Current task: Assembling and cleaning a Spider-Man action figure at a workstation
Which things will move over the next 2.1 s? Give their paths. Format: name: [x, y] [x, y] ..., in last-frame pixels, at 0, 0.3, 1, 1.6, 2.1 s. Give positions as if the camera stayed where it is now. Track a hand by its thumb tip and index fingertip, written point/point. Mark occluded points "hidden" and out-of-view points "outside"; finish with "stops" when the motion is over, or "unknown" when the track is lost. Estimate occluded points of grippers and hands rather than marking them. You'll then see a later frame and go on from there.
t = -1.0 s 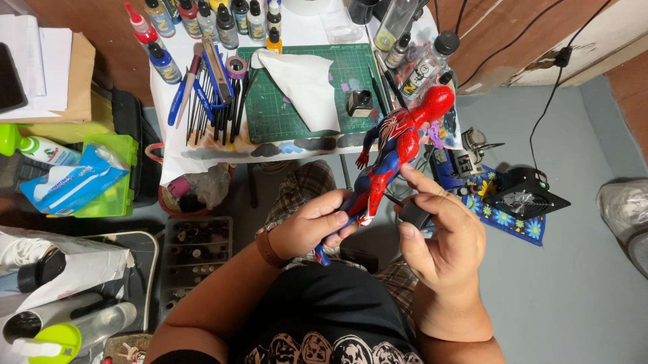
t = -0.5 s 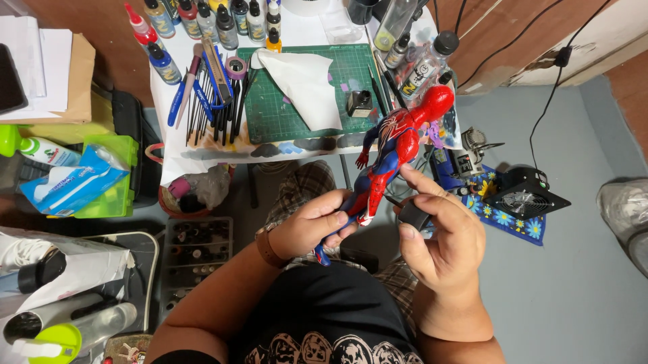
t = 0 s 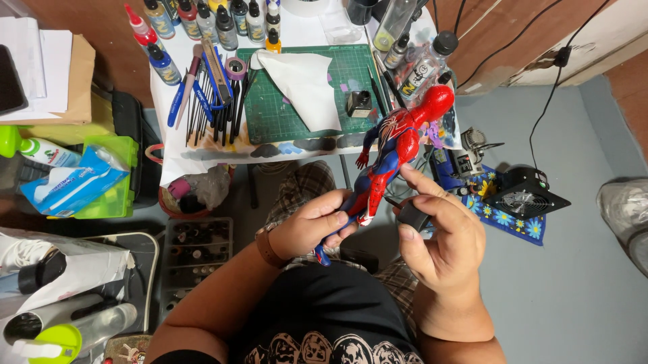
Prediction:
black bottle cap with brush applicator: [411, 214] [411, 215] [459, 248] [433, 249] [455, 244]
right hand: [406, 229]/[418, 207] [406, 229]/[418, 207] [459, 274]/[478, 243] [429, 273]/[446, 244] [454, 265]/[473, 237]

